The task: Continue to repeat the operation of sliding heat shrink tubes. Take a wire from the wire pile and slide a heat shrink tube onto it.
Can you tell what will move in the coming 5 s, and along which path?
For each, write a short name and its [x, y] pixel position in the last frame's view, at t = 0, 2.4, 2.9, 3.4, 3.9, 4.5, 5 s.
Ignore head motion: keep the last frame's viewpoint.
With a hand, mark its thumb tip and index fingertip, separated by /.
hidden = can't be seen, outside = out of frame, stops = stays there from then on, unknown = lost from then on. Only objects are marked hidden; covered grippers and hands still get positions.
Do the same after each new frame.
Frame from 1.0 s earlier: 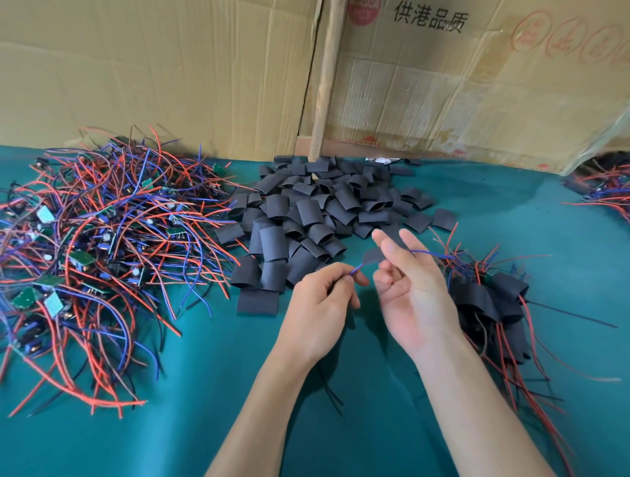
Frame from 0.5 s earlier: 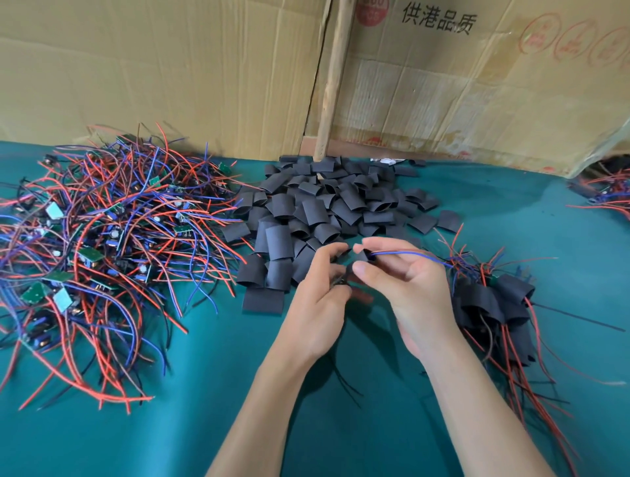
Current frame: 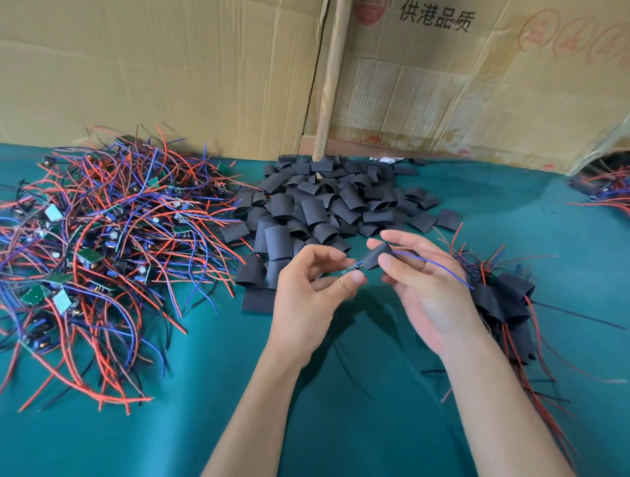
small circuit board with wires: hidden hidden [179, 233] [266, 208] [352, 276] [387, 279] [349, 297]
left hand: [361, 271]/[344, 260] [350, 278]/[360, 277] unknown
right hand: [386, 260]/[383, 236] [172, 242]/[186, 227] [186, 240]/[191, 248] [273, 210]/[280, 225] [352, 281]/[353, 294] [390, 267]/[393, 266] [362, 249]/[358, 241]

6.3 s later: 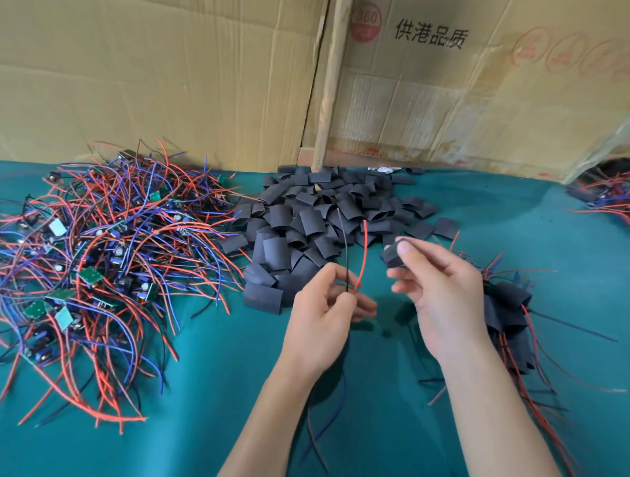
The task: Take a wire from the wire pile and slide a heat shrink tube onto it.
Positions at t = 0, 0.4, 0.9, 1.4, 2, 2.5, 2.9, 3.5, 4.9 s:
small circuit board with wires: [346, 300] [347, 302] [341, 304] [342, 304] [340, 305] [342, 306] [342, 297] [356, 286] [352, 285]
black heat shrink tube: [395, 255] [384, 253] [412, 252] [412, 254] [409, 246] [399, 259] [352, 284] [383, 268] [367, 277]
left hand: [343, 305]/[358, 290] [349, 270]/[370, 273] [352, 284]/[374, 281] [356, 287]/[380, 288] [355, 288]/[378, 292] [353, 296]/[379, 302] [339, 300]/[352, 271] [357, 298]/[354, 283] [348, 285]/[345, 283]
right hand: [400, 249]/[397, 242] [391, 248]/[387, 244] [419, 246]/[422, 253] [415, 247]/[418, 254] [412, 238]/[416, 247] [403, 249]/[404, 248] [352, 279]/[354, 272] [385, 262]/[385, 262] [369, 284]/[363, 263]

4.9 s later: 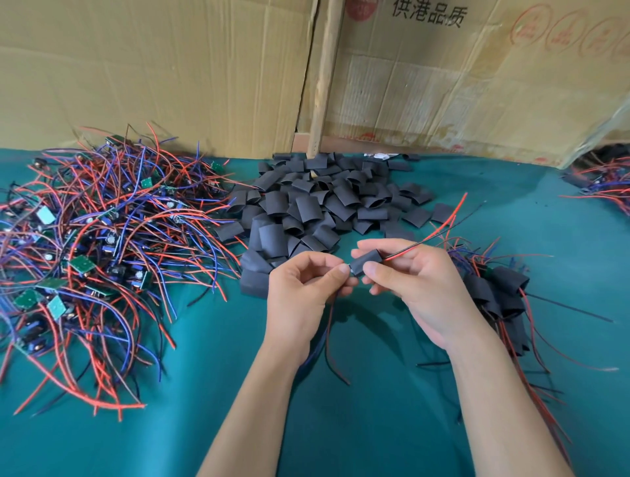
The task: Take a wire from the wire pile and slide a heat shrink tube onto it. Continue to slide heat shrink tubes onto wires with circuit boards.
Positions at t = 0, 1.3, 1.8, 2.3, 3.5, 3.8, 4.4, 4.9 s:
small circuit board with wires: hidden hidden [174, 204] [265, 240] [320, 283] [320, 284] [325, 286] [326, 288]
black heat shrink tube: hidden hidden hidden hidden [359, 231] [342, 265] [342, 249] [404, 233]
right hand: [366, 270]/[361, 248] [173, 250]/[180, 210] [176, 208]/[174, 200] [332, 235]/[331, 228] [355, 239]/[370, 257] [339, 282]/[335, 275] [334, 262]/[346, 240] [406, 228]/[410, 224]

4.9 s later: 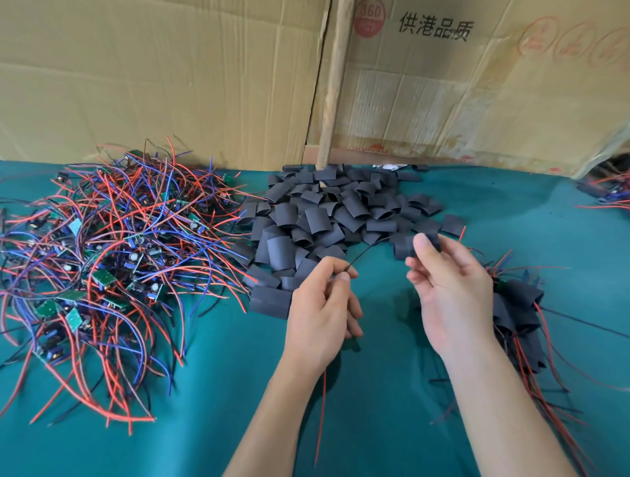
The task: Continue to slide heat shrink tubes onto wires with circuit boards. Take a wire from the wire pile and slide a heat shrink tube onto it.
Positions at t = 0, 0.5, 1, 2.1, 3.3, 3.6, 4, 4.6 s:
small circuit board with wires: [335, 300] [338, 299] [342, 291] [360, 284] hidden hidden hidden hidden
black heat shrink tube: [413, 246] [424, 243] [365, 267] [375, 264] hidden hidden hidden hidden
small circuit board with wires: hidden hidden hidden hidden hidden [135, 261] [129, 264] [128, 241]
left hand: [339, 276]/[356, 282] [344, 279]/[362, 285] [348, 287]/[353, 280] [363, 295]/[356, 284] [357, 290]/[360, 298] [355, 289]/[359, 294] [351, 288]/[355, 293] [352, 286]/[361, 291]
right hand: [415, 240]/[419, 237] [423, 238]/[426, 244] [352, 275]/[357, 267] [363, 270]/[368, 266] [400, 234]/[410, 241] [142, 288]/[152, 249] [132, 271]/[146, 251] [143, 228]/[142, 213]

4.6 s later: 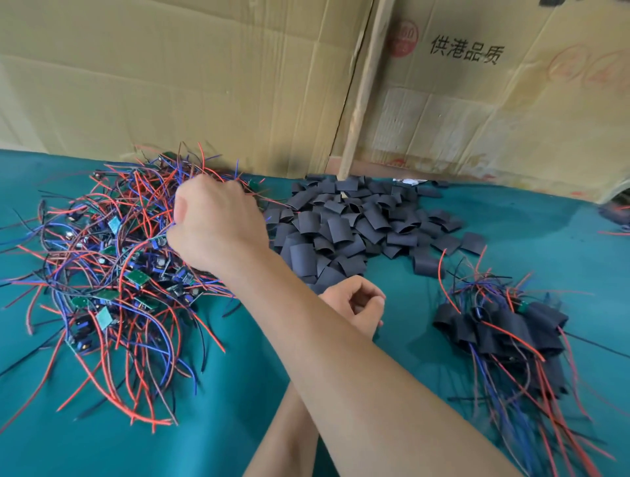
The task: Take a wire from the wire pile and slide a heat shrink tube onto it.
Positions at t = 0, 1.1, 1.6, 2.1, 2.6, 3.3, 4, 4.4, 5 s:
small circuit board with wires: [165, 239] [416, 207] [412, 279] [430, 273] [377, 295] [352, 298] [351, 309] [357, 311] [351, 312]
black heat shrink tube: hidden hidden hidden hidden hidden hidden [389, 272] [376, 285] [369, 281]
left hand: [373, 298]/[383, 303] [360, 276]/[371, 289] [381, 277]/[388, 288] [386, 284]/[406, 292] [373, 293]/[372, 269] [346, 296]/[356, 290] [353, 267]/[376, 281] [363, 271]/[372, 301] [352, 271]/[353, 300]
right hand: [179, 228]/[179, 214] [416, 208]/[401, 219] [401, 288]/[408, 289] [409, 281]/[426, 281] [388, 310]/[383, 306] [357, 258]/[368, 250] [395, 277]/[397, 266] [374, 293]/[383, 281] [357, 298]/[368, 263]

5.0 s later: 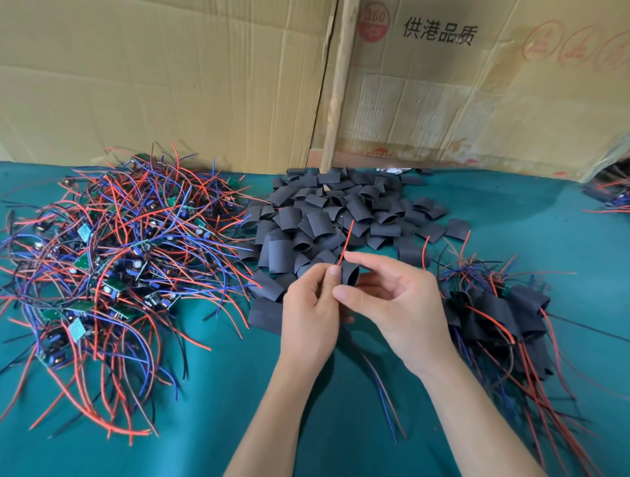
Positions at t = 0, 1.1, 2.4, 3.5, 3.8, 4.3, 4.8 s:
small circuit board with wires: [333, 307] [347, 310] [341, 305] [362, 295] [360, 291] [359, 285] [354, 289]
black heat shrink tube: [348, 274] [434, 241] [357, 289] [376, 285] [375, 284] [374, 279] [367, 284]
left hand: [332, 265]/[335, 294] [364, 295]/[378, 305] [351, 309]/[354, 271] [359, 301]/[368, 298] [355, 298]/[365, 288] [354, 290]/[359, 281] [347, 293]/[355, 277]
right hand: [337, 293]/[347, 257] [439, 229]/[441, 247] [362, 278]/[360, 277] [380, 266]/[380, 269] [379, 268]/[381, 268] [382, 267]/[383, 265] [371, 271]/[371, 270]

